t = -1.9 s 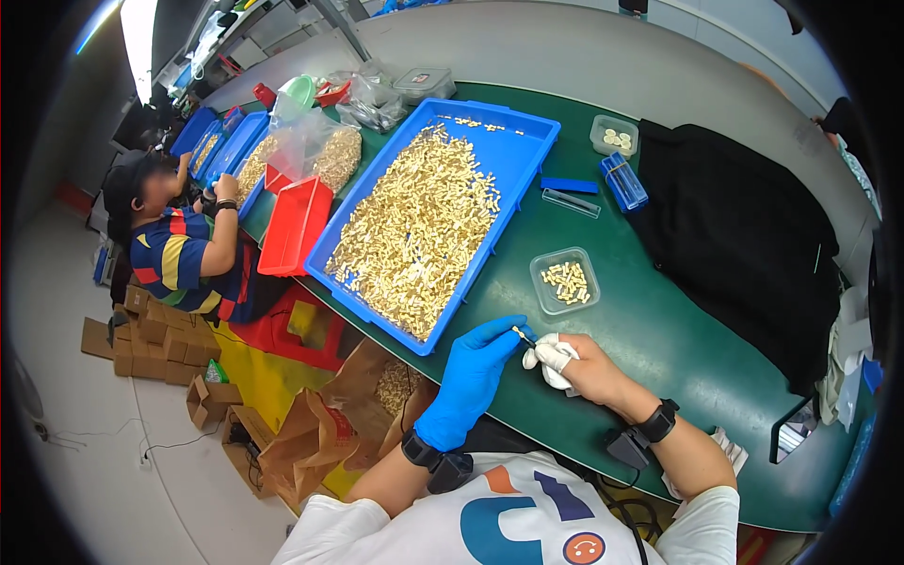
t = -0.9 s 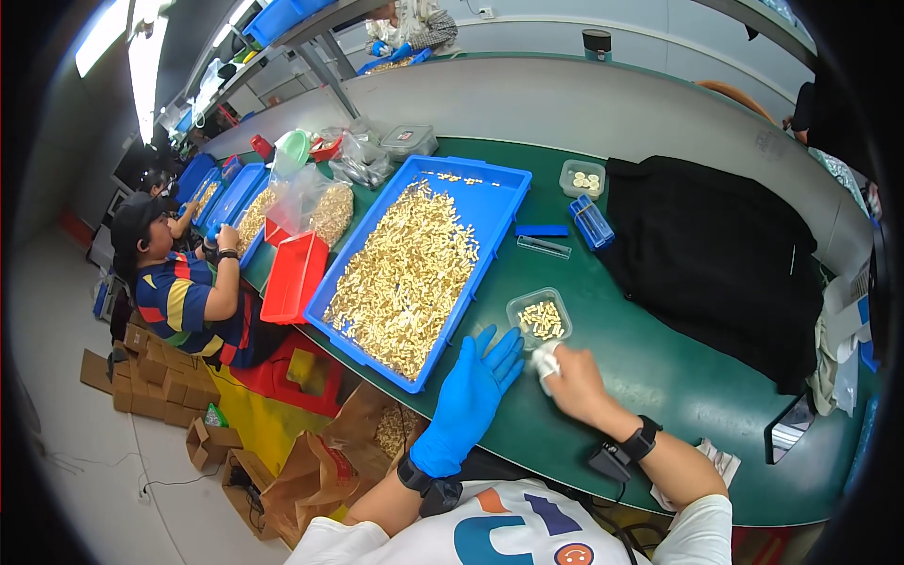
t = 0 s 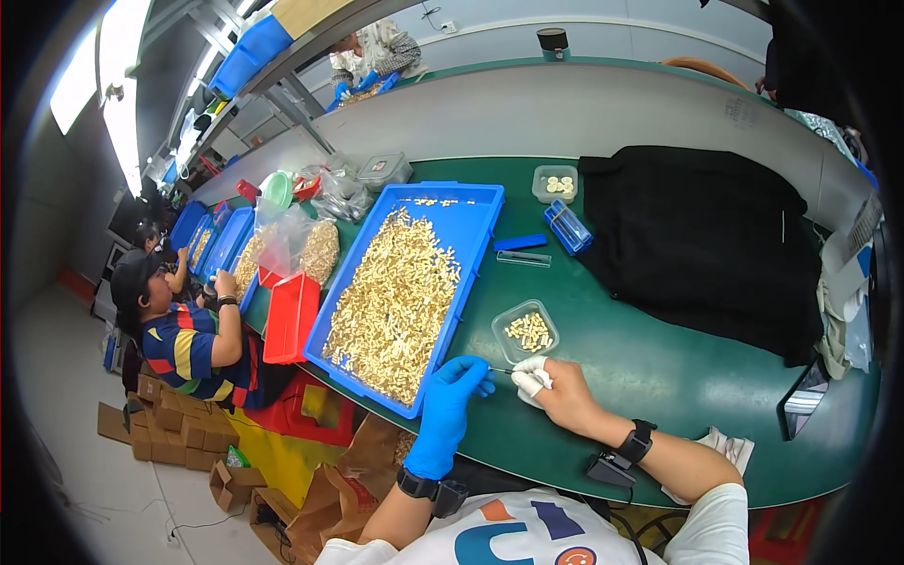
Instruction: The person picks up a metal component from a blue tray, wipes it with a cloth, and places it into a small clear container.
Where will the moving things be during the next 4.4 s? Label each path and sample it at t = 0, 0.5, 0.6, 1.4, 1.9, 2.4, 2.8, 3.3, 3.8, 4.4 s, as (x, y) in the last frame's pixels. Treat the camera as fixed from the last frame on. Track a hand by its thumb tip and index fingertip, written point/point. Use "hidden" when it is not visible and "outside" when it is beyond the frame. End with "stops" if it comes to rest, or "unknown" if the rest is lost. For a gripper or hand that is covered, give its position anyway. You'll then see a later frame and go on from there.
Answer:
white cloth: (530, 379) (514, 406) (515, 406) (536, 395) (536, 388) (528, 393) (535, 390) (519, 397) (533, 394) (546, 377)
thin metal pin tool: (501, 370) (485, 406) (489, 407) hidden hidden hidden hidden (498, 397) hidden hidden
left hand: (478, 366)/(484, 359) (417, 343)/(409, 324) (405, 361)/(400, 343) (460, 380)/(464, 372) (495, 395)/(502, 386) (499, 393)/(505, 387) (504, 392)/(508, 385) (504, 393)/(508, 385) (503, 395)/(508, 387) (463, 383)/(505, 360)
right hand: (517, 380)/(517, 380) (504, 413)/(505, 403) (505, 412)/(507, 403) (522, 404)/(520, 394) (525, 395)/(525, 386) (522, 397)/(515, 388) (529, 394)/(525, 386) (513, 401)/(511, 387) (522, 396)/(524, 389) (530, 389)/(529, 391)

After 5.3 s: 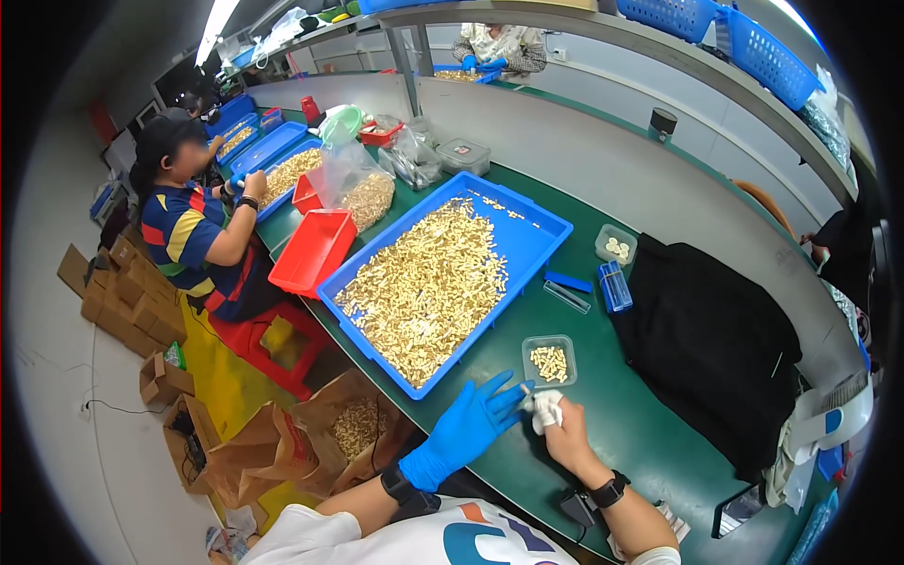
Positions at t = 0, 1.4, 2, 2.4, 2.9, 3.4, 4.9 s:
white cloth: (545, 410) (524, 421) (528, 415) (532, 411) (527, 415) (522, 416) (534, 414)
small brass component: (524, 390) (499, 401) (499, 405) (499, 399) (493, 409) (489, 407) (510, 405)
left hand: (474, 381)/(514, 376) (483, 397)/(500, 385) (489, 400)/(498, 398) (487, 397)/(494, 392) (488, 408)/(493, 403) (491, 412)/(493, 404) (471, 384)/(507, 378)

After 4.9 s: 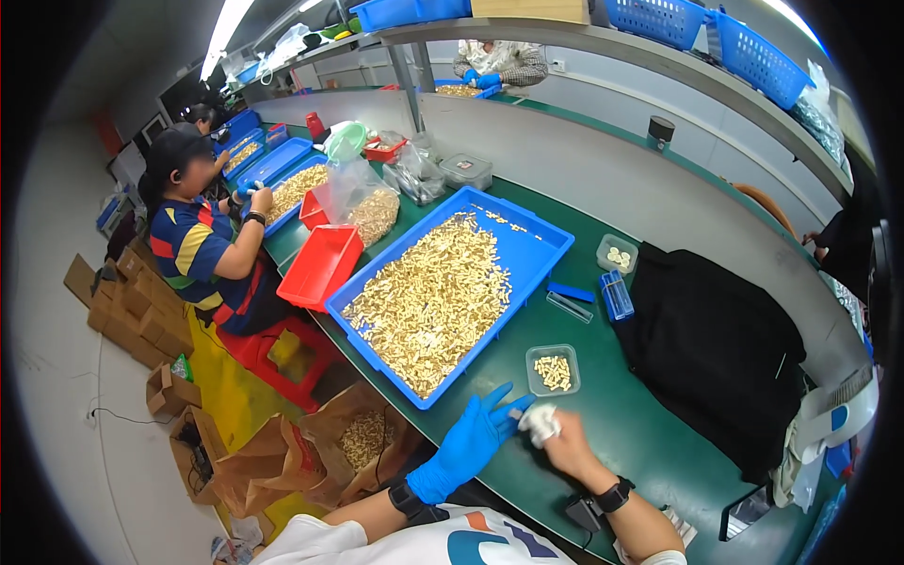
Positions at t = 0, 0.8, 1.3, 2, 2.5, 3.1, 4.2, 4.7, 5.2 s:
white cloth: (540, 422) (541, 421) (523, 432) (550, 410) (558, 399) (570, 398) (539, 419) (534, 422) (531, 422)
small brass component: (516, 414) (521, 409) (507, 423) (530, 391) (540, 393) (533, 371) hidden hidden hidden
left hand: (477, 393)/(512, 387) (499, 410)/(513, 391) (510, 404)/(520, 388) unknown
right hand: (521, 426)/(518, 430) (535, 408)/(528, 424) (518, 433)/(524, 425) (553, 404)/(564, 400) (555, 404)/(564, 402) (555, 397)/(562, 392) (527, 421)/(531, 410) (523, 429)/(528, 417) (521, 427)/(527, 416)

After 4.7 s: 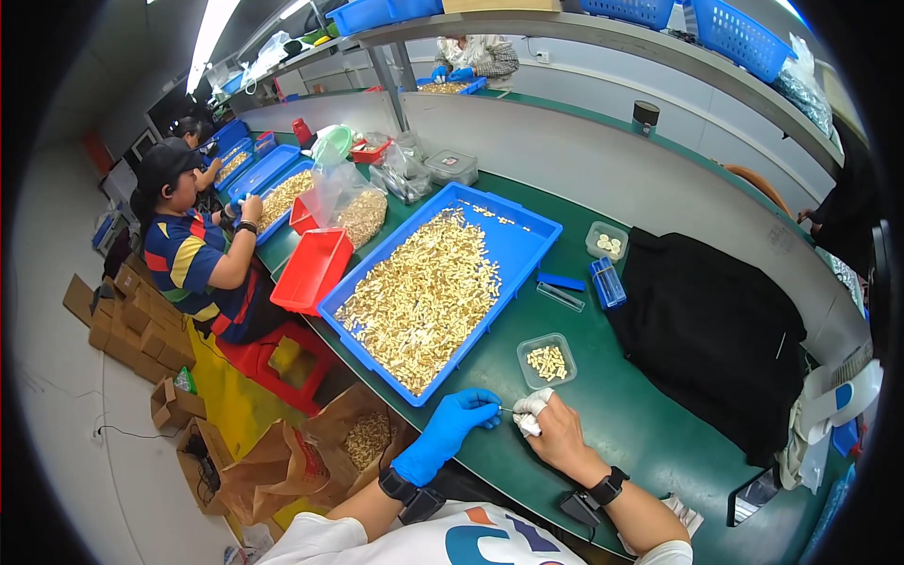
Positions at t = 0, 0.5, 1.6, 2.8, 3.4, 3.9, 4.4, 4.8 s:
white cloth: (530, 412) (527, 414) (527, 422) (507, 437) (530, 408) stops
thin metal pin tool: (507, 411) (508, 410) hidden (492, 428) (498, 417) (503, 407) stops
small brass component: (500, 410) (499, 407) (502, 408) hidden (513, 386) (495, 399) stops
left hand: (493, 406)/(498, 401) (499, 409)/(502, 402) (463, 380)/(505, 375) (505, 398)/(511, 379) (483, 382)/(509, 373) (492, 401)/(499, 389) (490, 398)/(492, 396) (487, 398)/(490, 397)
right hand: (519, 420)/(522, 408) (517, 419)/(522, 407) (523, 416)/(518, 413) (507, 432)/(511, 425) (516, 419)/(519, 410) stops

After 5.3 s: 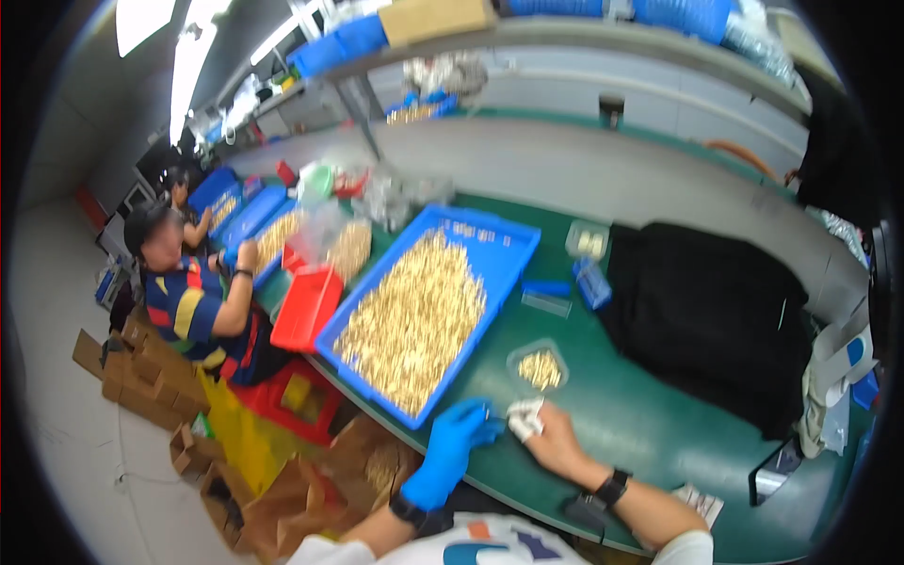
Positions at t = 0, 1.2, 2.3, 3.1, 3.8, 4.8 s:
white cloth: (524, 420) (521, 426) (523, 425) (524, 426) (513, 444) (519, 434)
small brass component: hidden hidden hidden (491, 420) (486, 441) hidden
left hand: (484, 421)/(486, 415) (486, 430)/(492, 426) (493, 428)/(496, 419) (488, 423)/(493, 409) (451, 400)/(493, 386) (506, 399)/(508, 383)

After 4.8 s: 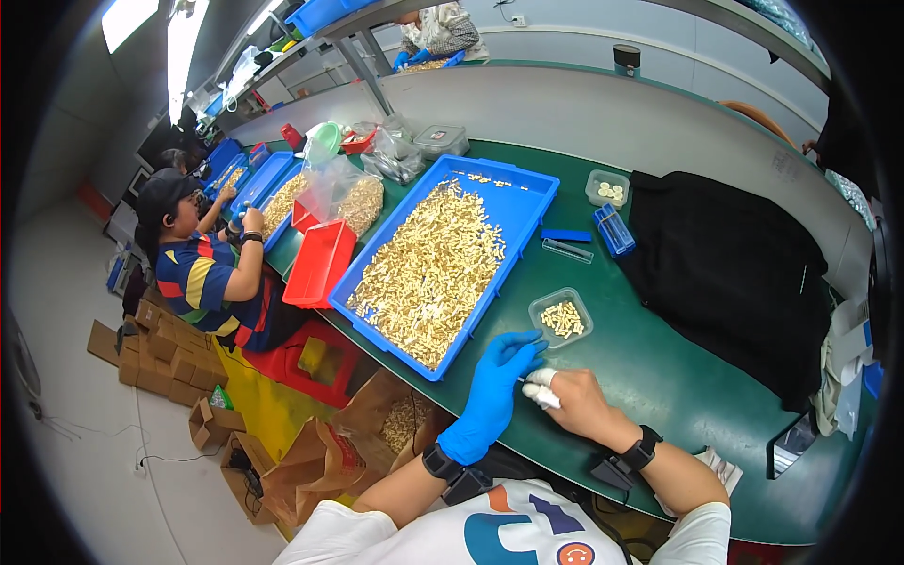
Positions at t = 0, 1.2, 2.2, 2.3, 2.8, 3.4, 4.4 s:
white cloth: (541, 388) (567, 351) (550, 374) (550, 374) (552, 377) (553, 378) (564, 377)
left hand: (527, 350)/(528, 334) (509, 340)/(531, 327) (508, 370)/(510, 364) (517, 377)/(519, 370) (521, 374)/(528, 369) (528, 379)/(531, 372) (538, 377)/(543, 373)
right hand: (534, 387)/(537, 380) (565, 356)/(577, 353) (539, 382)/(542, 371) (539, 381)/(541, 369) (542, 384)/(544, 371) (544, 385)/(544, 373) (558, 380)/(559, 373)

